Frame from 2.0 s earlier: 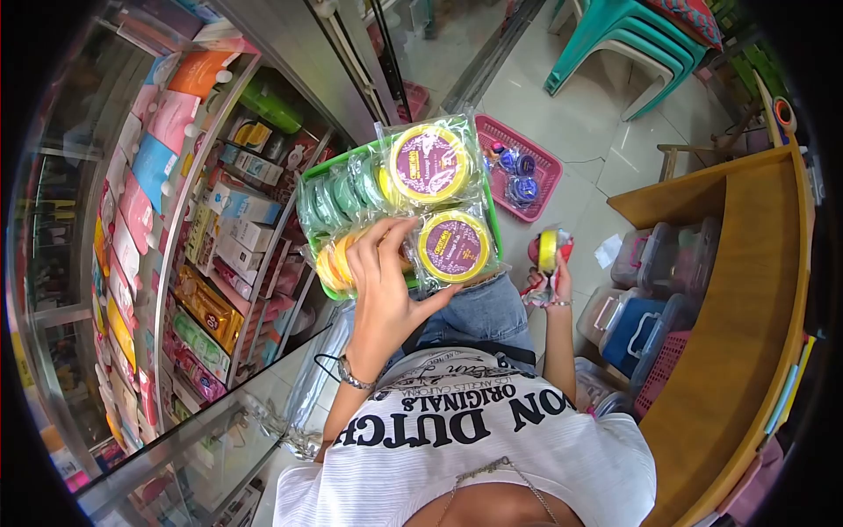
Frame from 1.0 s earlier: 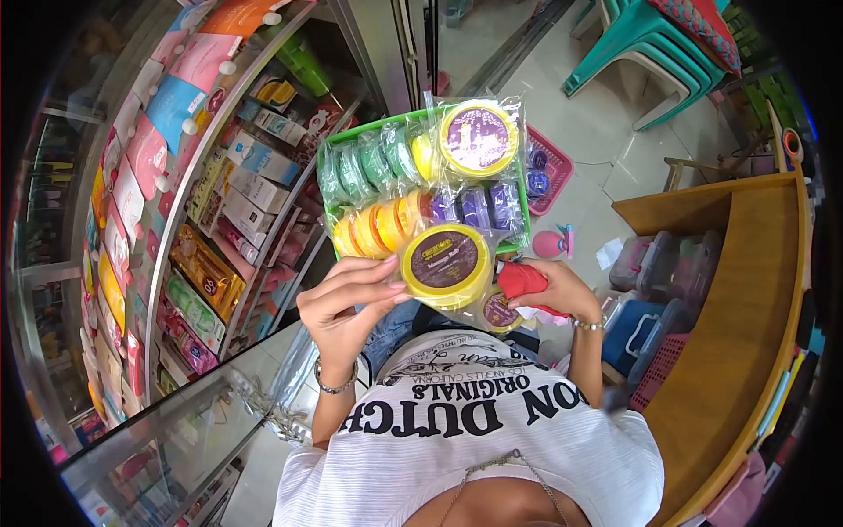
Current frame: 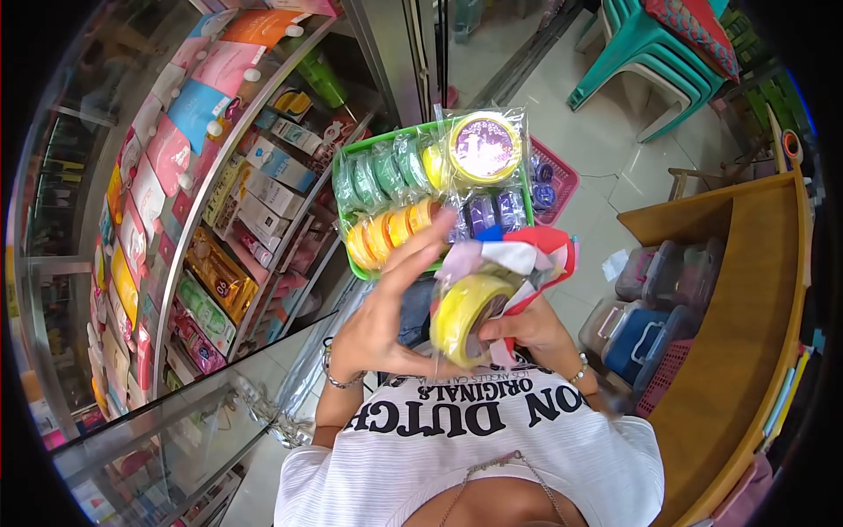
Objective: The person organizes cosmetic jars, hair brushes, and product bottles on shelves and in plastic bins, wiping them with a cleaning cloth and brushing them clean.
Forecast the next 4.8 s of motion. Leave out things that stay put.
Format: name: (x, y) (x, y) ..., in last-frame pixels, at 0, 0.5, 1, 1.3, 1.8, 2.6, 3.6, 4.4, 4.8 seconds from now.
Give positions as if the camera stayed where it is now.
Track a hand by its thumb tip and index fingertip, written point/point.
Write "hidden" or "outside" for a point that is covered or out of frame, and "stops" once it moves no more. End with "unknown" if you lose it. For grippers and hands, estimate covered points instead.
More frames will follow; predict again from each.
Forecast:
red and multicolored cleaning cloth: (516, 265) (477, 303) (510, 255) (552, 294) (564, 321) (586, 269) (605, 198) (592, 223) (635, 223)
wrapped yellow jar with purple label: (474, 319) (424, 267) (471, 305) (502, 317) (517, 322) (500, 328) (500, 328) (500, 328) hidden
wrapped yellow jar with purple label: (483, 148) (483, 148) (483, 148) (483, 148) (483, 148) (483, 148) (540, 197) (501, 216) (499, 322)
left hand: (479, 360)/(451, 268) (451, 305)/(408, 217) (472, 348)/(422, 241) (463, 368)/(462, 290) (493, 335)/(496, 301) (474, 330)/(476, 285) (542, 257)/(562, 126) (514, 282)/(425, 123) (490, 350)/(499, 294)
right hand: (477, 323)/(462, 260) (471, 342)/(455, 285) (486, 306)/(478, 243) (503, 309)/(514, 262) (549, 313)/(551, 291) (571, 270)/(575, 247) (569, 211)/(564, 143) (622, 264)/(583, 226) (637, 196)/(629, 192)

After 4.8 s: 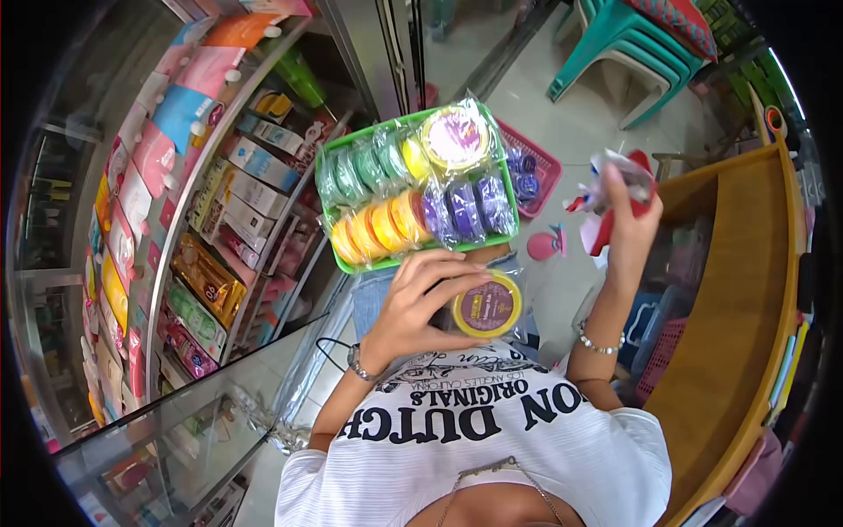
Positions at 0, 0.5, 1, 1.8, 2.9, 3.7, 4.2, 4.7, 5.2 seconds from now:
red and multicolored cleaning cloth: (616, 195) (530, 171) (564, 217) (490, 239) (621, 204) (566, 224) (527, 261) (457, 302) (618, 261)
wrapped yellow jar with purple label: (456, 137) (456, 137) (447, 191) (439, 292) (443, 247) (455, 260) (447, 300) (403, 326) (464, 299)
left hand: (479, 334)/(484, 274) (480, 340)/(485, 278) (416, 219)/(396, 160) (431, 388)/(387, 206) (325, 225)/(434, 161) (361, 214)/(446, 163) (361, 271)/(417, 205) (420, 373)/(387, 288) (470, 334)/(471, 254)
right hand: (615, 168)/(608, 166) (511, 152)/(513, 140) (539, 197)/(528, 155) (456, 283)/(446, 210) (683, 204)/(641, 163) (616, 254)/(562, 251) (514, 308)/(502, 200) (412, 343)/(416, 292) (625, 220)/(614, 231)

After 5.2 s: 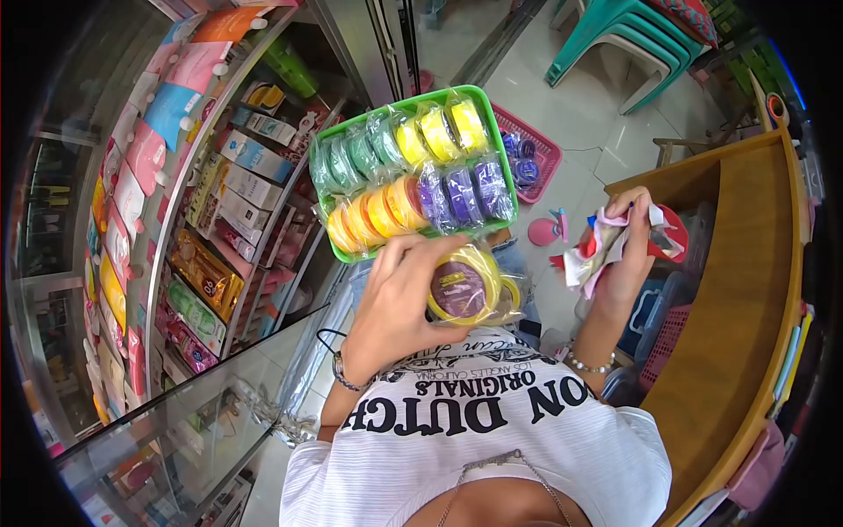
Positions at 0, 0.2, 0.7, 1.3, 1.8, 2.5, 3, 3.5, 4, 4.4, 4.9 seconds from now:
red and multicolored cleaning cloth: (619, 245) (608, 248) (563, 265) (545, 296) (575, 243) (537, 178) (546, 288) (527, 290) (543, 291) (543, 291) (549, 285)
wrapped yellow jar with purple label: hidden hidden hidden hidden (486, 295) (486, 295) (486, 295) (486, 295) (486, 295) (499, 297) (505, 299)
wrapped yellow jar with purple label: (498, 298) (498, 298) (498, 298) (488, 306) (502, 249) (469, 192) (467, 195) (467, 195) (480, 209) (478, 190) (473, 188)
wrapped yellow jar with purple label: (460, 286) (494, 305) (474, 230) (453, 113) stops
left hand: (467, 322)/(465, 239) (486, 330)/(510, 267) (485, 270)/(482, 183) (467, 145)/(450, 74) (476, 232)/(468, 185) (450, 223)/(418, 164) (464, 318)/(450, 291) (449, 269)/(424, 230) (463, 238)/(495, 161) (456, 204)/(516, 186) (446, 216)/(511, 185)
right hand: (625, 203)/(614, 214) (615, 210)/(608, 215) (554, 253)/(554, 239) (527, 307)/(528, 280) (547, 243)/(549, 210) (515, 167)/(533, 135) (532, 289)/(529, 264) (519, 296)/(517, 271) (529, 296)/(530, 272) (531, 296)/(531, 273) (534, 295)/(529, 265)

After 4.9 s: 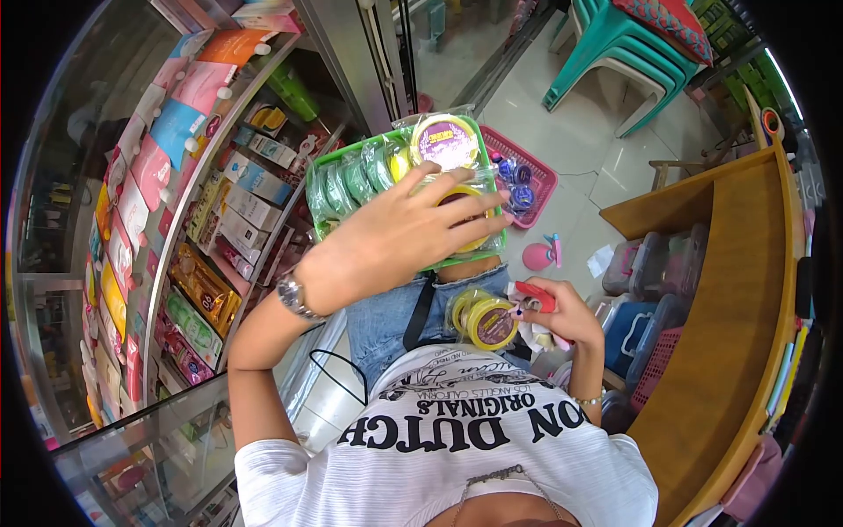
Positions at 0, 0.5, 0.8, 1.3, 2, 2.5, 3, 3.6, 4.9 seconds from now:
red and multicolored cleaning cloth: (537, 312) (560, 305) (571, 258) (521, 175) (519, 191) (506, 301) (557, 299) (517, 195) (526, 203)
wrapped yellow jar with purple label: hidden hidden hidden hidden (463, 312) (464, 309) (499, 310) (453, 220) (461, 223)
wrapped yellow jar with purple label: (493, 325) (495, 318) (475, 253) (440, 123) (437, 134) stops
left hand: (435, 247)/(497, 218) (474, 328)/(466, 281) (442, 246)/(434, 197) (406, 82)/(406, 69) (412, 98)/(410, 78) (398, 93)/(385, 71) (418, 236)/(411, 211) (421, 220)/(408, 231) (299, 228)/(316, 222)
right hand: (522, 322)/(519, 293) (529, 324)/(532, 280) (539, 265)/(549, 221) (500, 157)/(518, 124) (509, 175)/(518, 151) (492, 312)/(499, 287) (531, 317)/(536, 286) (485, 203)/(503, 170) (517, 178)/(508, 174)

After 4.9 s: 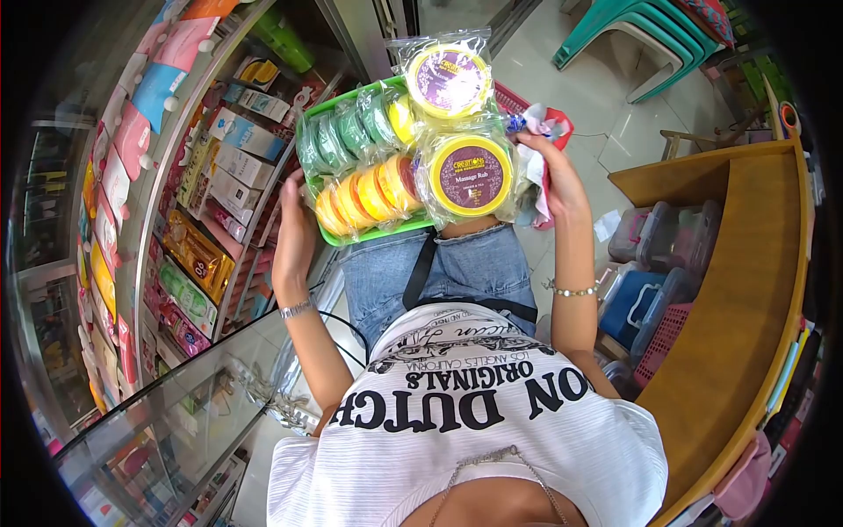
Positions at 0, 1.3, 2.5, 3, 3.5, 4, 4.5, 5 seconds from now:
green plastic basket of small jars: (402, 161) (363, 224) (359, 256) (348, 247) (343, 246) (341, 245) (340, 244) (333, 242)
red and multicolored cleaning cloth: (540, 158) (481, 148) (396, 208) (374, 202) (369, 202) (373, 201) (370, 202) (365, 207)
wrapped yellow jar with purple label: (470, 175) (439, 244) (386, 254) (367, 237) (366, 231) (366, 232) (363, 231) (347, 228)
wrapped yellow jar with purple label: (449, 80) (406, 150) (353, 227) (338, 221) (338, 215) (336, 213) (332, 212) hidden
left hand: (291, 184)/(311, 176) (289, 262)/(305, 237) (325, 285)/(338, 268) (316, 279)/(324, 264) (312, 278)/(320, 264) (316, 281)/(327, 274) (329, 281)/(338, 272) (328, 277)/(327, 273)
right hand: (531, 131)/(521, 127) (458, 173)/(458, 147) (381, 208)/(381, 210) (361, 203)/(367, 206) (358, 205)/(358, 201) (359, 203)/(355, 196) (358, 203)/(355, 197) (352, 205)/(349, 195)

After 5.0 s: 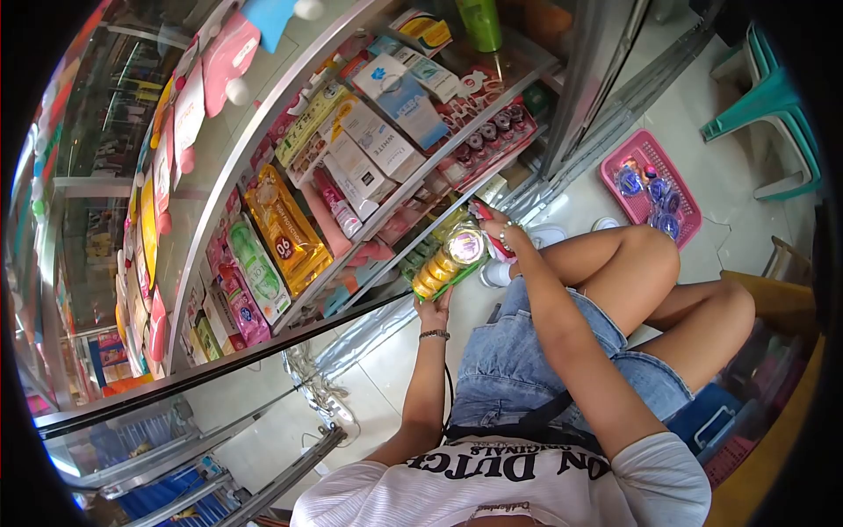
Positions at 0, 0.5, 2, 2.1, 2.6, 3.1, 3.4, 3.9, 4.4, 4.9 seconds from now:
green plastic basket of small jars: (444, 256) (443, 249) (438, 237) stops
red and multicolored cleaning cloth: (491, 229) (496, 231) (507, 231) (512, 232) stops
wrapped yellow jar with purple label: (465, 245) (458, 240) (489, 241) (494, 241) (494, 243) (449, 221) stops
left hand: (423, 288)/(423, 282) (411, 284)/(415, 275) (487, 252)/(478, 239) (492, 250)/(482, 234) (478, 245)/(475, 242) (435, 235)/(436, 230) (435, 234)/(438, 228) (435, 232)/(441, 226) (443, 226)/(446, 221) (437, 233)/(434, 231)
right hand: (479, 223)/(477, 209) (487, 225)/(484, 215) (501, 225)/(502, 211) (504, 225)/(504, 212) (510, 229)/(507, 219) stops

